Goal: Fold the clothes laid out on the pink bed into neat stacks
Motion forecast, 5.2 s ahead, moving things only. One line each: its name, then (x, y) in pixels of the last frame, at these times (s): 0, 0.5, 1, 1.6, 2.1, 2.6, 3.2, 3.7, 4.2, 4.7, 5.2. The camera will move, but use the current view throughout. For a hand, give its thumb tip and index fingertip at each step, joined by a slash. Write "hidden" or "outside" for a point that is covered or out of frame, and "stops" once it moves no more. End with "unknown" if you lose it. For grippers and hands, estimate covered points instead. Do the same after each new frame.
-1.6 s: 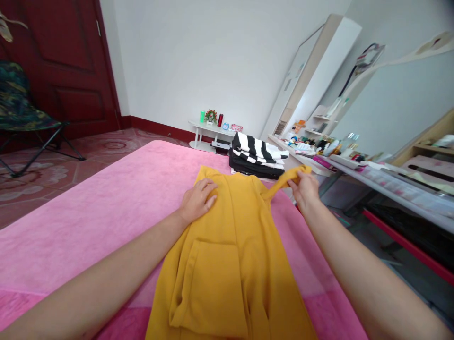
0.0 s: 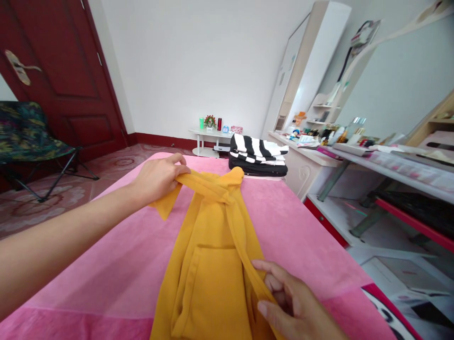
mustard yellow garment: (215, 250) (215, 239) (215, 234) (214, 250) (216, 256) (214, 256) (210, 258) (214, 255) (212, 246) (211, 250) (215, 249)
left hand: (179, 178)/(188, 175) (216, 192)/(215, 197) (209, 190)/(205, 186) (205, 190)/(206, 188) (202, 200)/(202, 193) (213, 218)/(219, 207) (202, 202)/(209, 202) (201, 205)/(208, 204) (165, 204)/(164, 203) (149, 206)/(143, 206) (226, 302)/(225, 286)
right hand: (257, 303)/(248, 267) (240, 207)/(233, 207) (226, 181)/(226, 176) (231, 184)/(234, 174) (236, 216)/(232, 212) (228, 295)/(246, 298) (221, 283)/(225, 274) (220, 207)/(223, 193) (215, 213)/(220, 198) (215, 212)/(220, 198) (229, 205)/(224, 197)

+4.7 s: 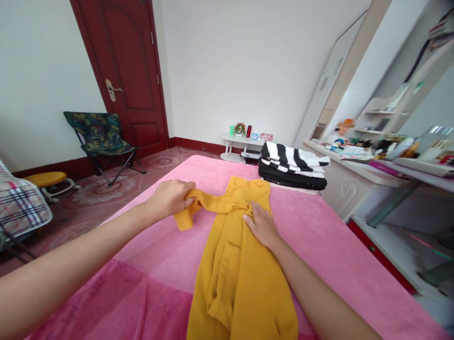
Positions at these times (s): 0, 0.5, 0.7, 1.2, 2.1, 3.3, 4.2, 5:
mustard yellow garment: (241, 250) (249, 248) (247, 243) (243, 244) hidden (244, 258) (248, 254) (248, 252)
left hand: (193, 199)/(189, 198) (270, 289)/(266, 278) outside (256, 222)/(249, 199) (257, 227)/(252, 204) (252, 215)/(251, 204) (247, 259)/(242, 245) (224, 279)/(225, 280)
right hand: (245, 215)/(251, 203) (260, 211)/(256, 202) (271, 210)/(262, 207) (268, 213)/(266, 205) unknown

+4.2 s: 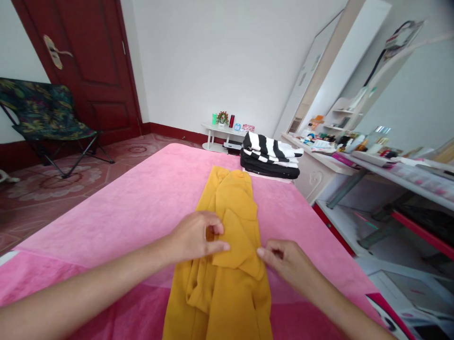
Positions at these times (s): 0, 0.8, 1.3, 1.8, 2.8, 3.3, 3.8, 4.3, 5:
mustard yellow garment: (228, 241) (229, 239) (228, 240) (230, 199) (230, 201) (226, 189) (223, 195) stops
left hand: (228, 246)/(222, 233) (204, 268)/(205, 269) (194, 281)/(208, 287) (218, 174)/(214, 177) (220, 167)/(215, 171) (214, 142)/(222, 153) (230, 186)/(228, 174) (222, 198)/(220, 184) (210, 187)/(211, 180)
right hand: (259, 251)/(268, 260) (271, 275)/(264, 276) (256, 276)/(239, 267) (249, 182)/(249, 184) (244, 176)/(246, 176) (257, 173)/(254, 170) (226, 185)/(228, 176) (234, 193)/(237, 184) (237, 196)/(239, 183)

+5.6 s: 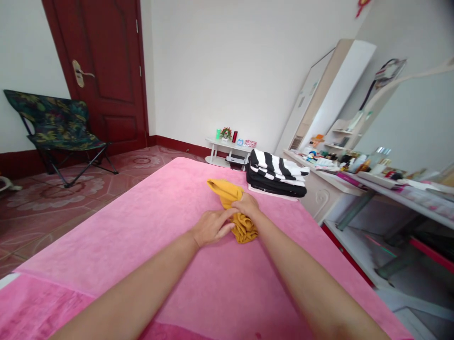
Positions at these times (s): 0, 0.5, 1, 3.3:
mustard yellow garment: (236, 210) (280, 201) (284, 203) (285, 209)
right hand: (234, 207)/(235, 202) (286, 206)/(274, 195) (295, 219)/(284, 214) (248, 215)/(247, 209)

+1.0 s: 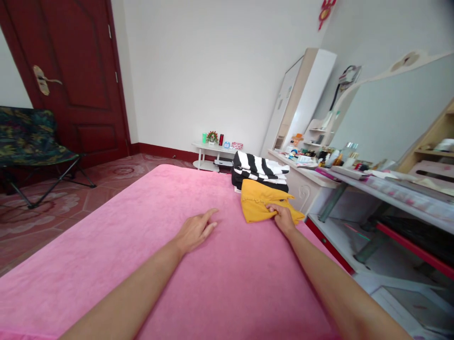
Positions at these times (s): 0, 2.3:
right hand: (278, 216)/(267, 213) (233, 217)/(231, 211)

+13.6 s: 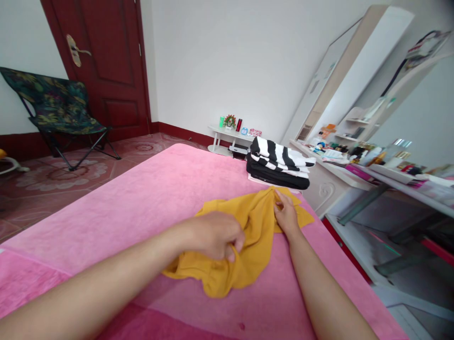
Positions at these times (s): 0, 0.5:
mustard yellow garment: (240, 234) (221, 206)
left hand: (233, 248)/(231, 247) (196, 168)/(196, 167)
right hand: (275, 203)/(278, 189) (264, 199)/(262, 199)

